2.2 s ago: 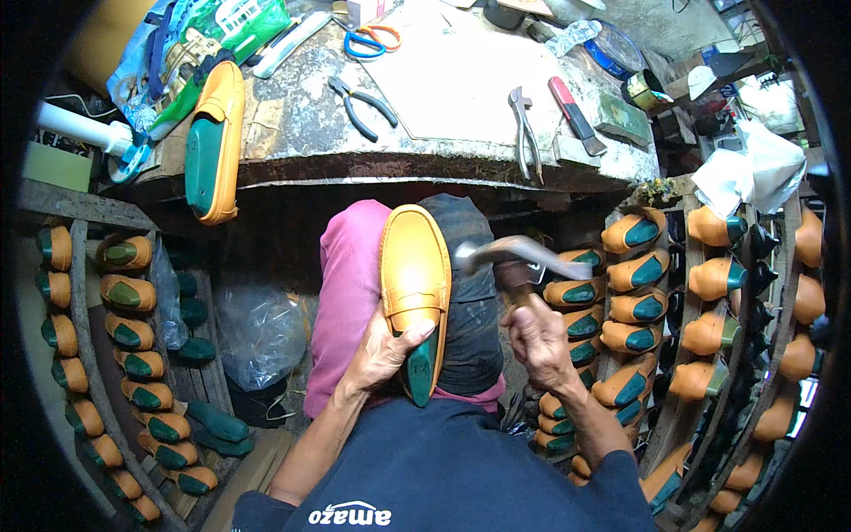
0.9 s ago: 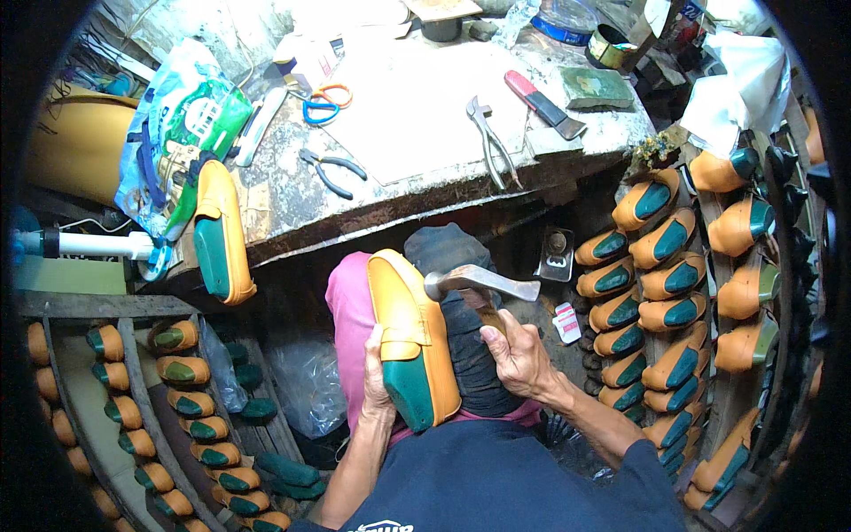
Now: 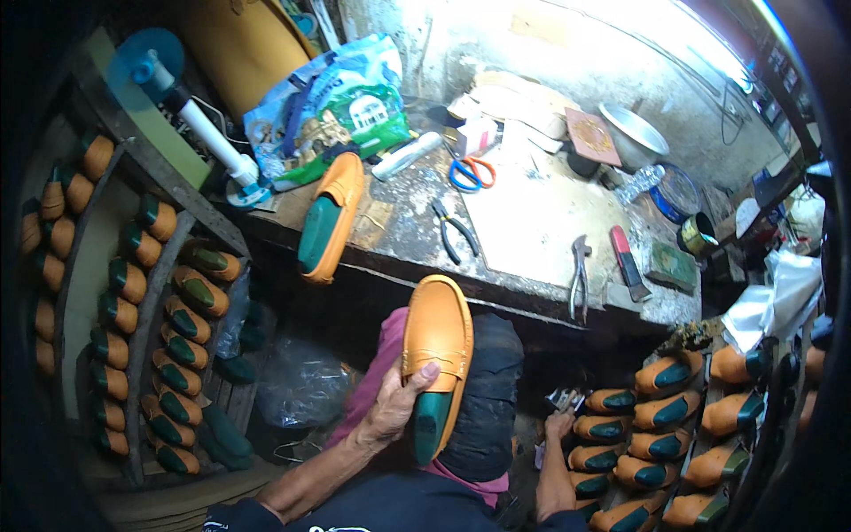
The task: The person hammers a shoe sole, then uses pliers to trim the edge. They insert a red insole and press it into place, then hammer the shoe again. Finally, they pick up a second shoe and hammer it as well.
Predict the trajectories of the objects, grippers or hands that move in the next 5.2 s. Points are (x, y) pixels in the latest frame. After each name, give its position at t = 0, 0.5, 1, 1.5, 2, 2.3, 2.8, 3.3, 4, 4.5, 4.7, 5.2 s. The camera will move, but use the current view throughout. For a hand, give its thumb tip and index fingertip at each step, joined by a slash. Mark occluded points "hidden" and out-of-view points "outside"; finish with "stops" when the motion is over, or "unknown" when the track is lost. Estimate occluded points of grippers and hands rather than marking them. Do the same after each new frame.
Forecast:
tan leather loafer on green last: (436, 363) (541, 412) (502, 399) (506, 350) (496, 346) (497, 346) (488, 337) (495, 341) stops
tan leather loafer on green last: (331, 217) (328, 214) (347, 244) (446, 336) (444, 323) (445, 324) (445, 324) (445, 321) (438, 325) stops
black-handled cutting nippers: (453, 229) (453, 229) (453, 229) (453, 229) (453, 229) (453, 229) (426, 202) (418, 199) stops
left hand: (436, 363)/(442, 351) (341, 253)/(309, 235) (355, 302)/(339, 269) (451, 398)/(428, 350) (457, 393)/(415, 340) (436, 307)/(419, 309) (421, 191)/(424, 178) (468, 367)/(420, 310) (447, 363)/(427, 293) (444, 376)/(418, 302) (441, 382)/(417, 309) (445, 392)/(417, 315)
right hand: (560, 409)/(570, 405) (583, 419)/(530, 363) (523, 418)/(509, 373) (487, 376)/(533, 346) (473, 369)/(525, 344) (475, 368)/(527, 342) (465, 357)/(527, 340) (472, 370)/(533, 336) (477, 367)/(524, 330) (466, 374)/(524, 342) (464, 378)/(527, 342) (468, 387)/(526, 346)

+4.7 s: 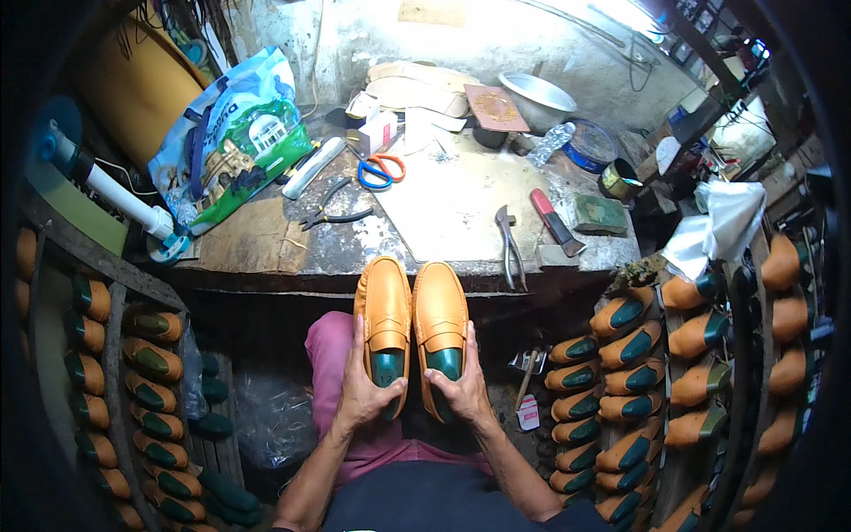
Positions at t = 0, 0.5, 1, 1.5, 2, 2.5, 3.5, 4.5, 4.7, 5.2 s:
tan leather loafer on green last: (440, 332) (446, 334) (445, 336) (443, 335) (444, 337) (442, 328) (414, 362) (421, 392) (412, 385) (438, 377)
tan leather loafer on green last: (383, 332) (389, 335) (386, 334) (386, 335) (386, 336) (368, 355) (293, 244) stops
left hand: (405, 382)/(359, 319) (412, 390)/(362, 325) (409, 393)/(360, 322) (410, 394)/(358, 322) (413, 394)/(352, 324) (386, 411)/(339, 344) (393, 420)/(349, 366) (433, 423)/(426, 394) (427, 418)/(417, 387) (466, 409)/(473, 383)
right hand: (426, 372)/(475, 321) (433, 380)/(475, 325) (432, 379)/(476, 324) (431, 378)/(476, 324) (431, 379)/(476, 325) (435, 365)/(461, 310) (443, 381)/(420, 345) (456, 417)/(451, 381) (506, 376)/(509, 366) (516, 373)/(519, 379)

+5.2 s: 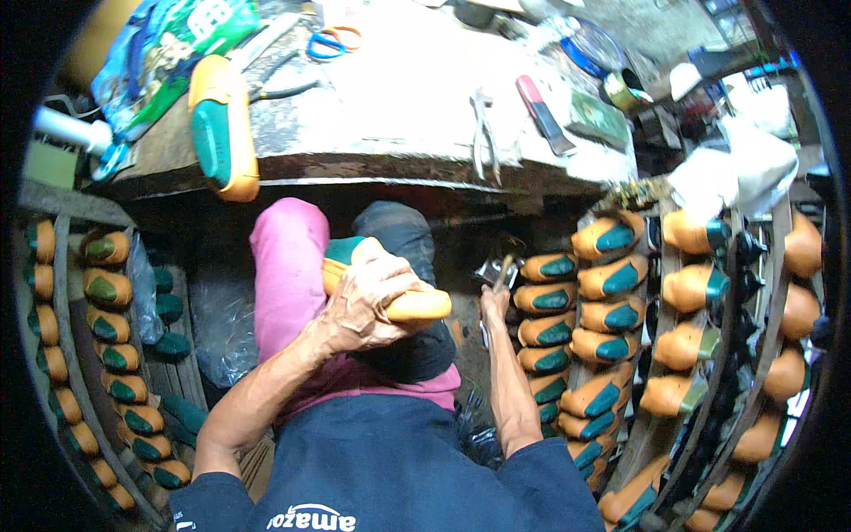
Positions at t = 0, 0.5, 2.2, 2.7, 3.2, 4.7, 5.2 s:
tan leather loafer on green last: (382, 283) (387, 283) (310, 314) (303, 284) (324, 282) (324, 310) (322, 303)
wooden-handled cobbler's hammer: (500, 282) (576, 322) (500, 287) (488, 294) stops
steel lasting pliers: (483, 132) (483, 132) (483, 132) (483, 132) (492, 145) (344, 339) (357, 346)
left hand: (414, 326)/(423, 295) (426, 318)/(437, 285) (261, 362)/(253, 320) (270, 286)/(245, 256) (277, 253)/(270, 249) (296, 317)/(283, 296) (303, 333)/(280, 307)
right hand: (484, 284)/(487, 291) (558, 328)/(540, 333) (493, 299)/(502, 293) (494, 197)/(515, 193) (489, 165)/(485, 166) (350, 363)/(351, 379) (361, 378)/(383, 391)

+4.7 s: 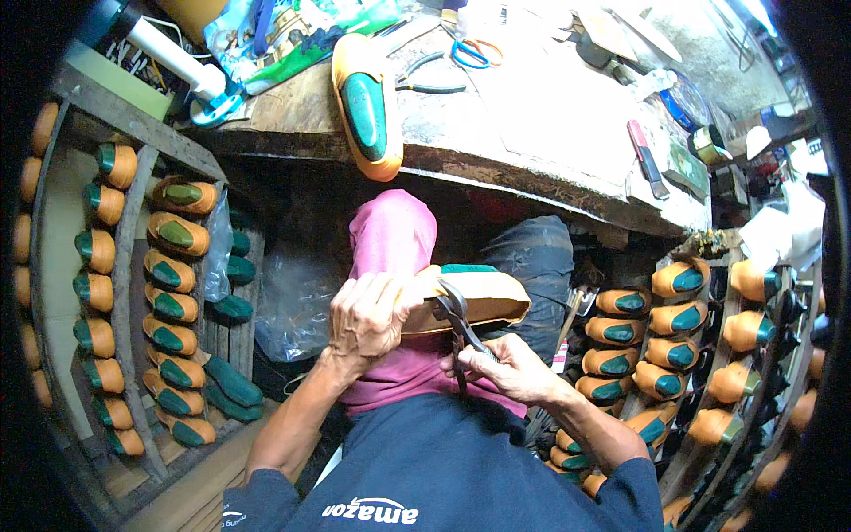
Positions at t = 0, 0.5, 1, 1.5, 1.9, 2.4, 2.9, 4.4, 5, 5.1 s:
tan leather loafer on green last: (449, 299) (448, 292) (457, 284) (456, 286) (460, 275) (465, 265) (460, 281) (461, 283) (458, 281) (452, 273)
steel lasting pliers: (461, 330) (469, 337) (467, 324) (458, 313) (469, 300) (462, 287) (455, 311) (565, 98) (500, 185) (472, 236)
left hand: (420, 301)/(408, 279) (422, 318)/(402, 289) (413, 297)/(427, 263) (414, 280)/(423, 255) (418, 277)/(430, 250) (421, 253)/(430, 229) (426, 281)/(424, 246) (440, 280)/(414, 257) stops
right hand: (459, 354)/(452, 372) (467, 371)/(479, 387) (463, 348)/(472, 349) (445, 337)/(444, 357) (462, 329)/(479, 353) (455, 307)/(463, 320) (450, 330)/(458, 344) (564, 115)/(568, 108) (496, 205)/(501, 206) (467, 251)/(470, 253)

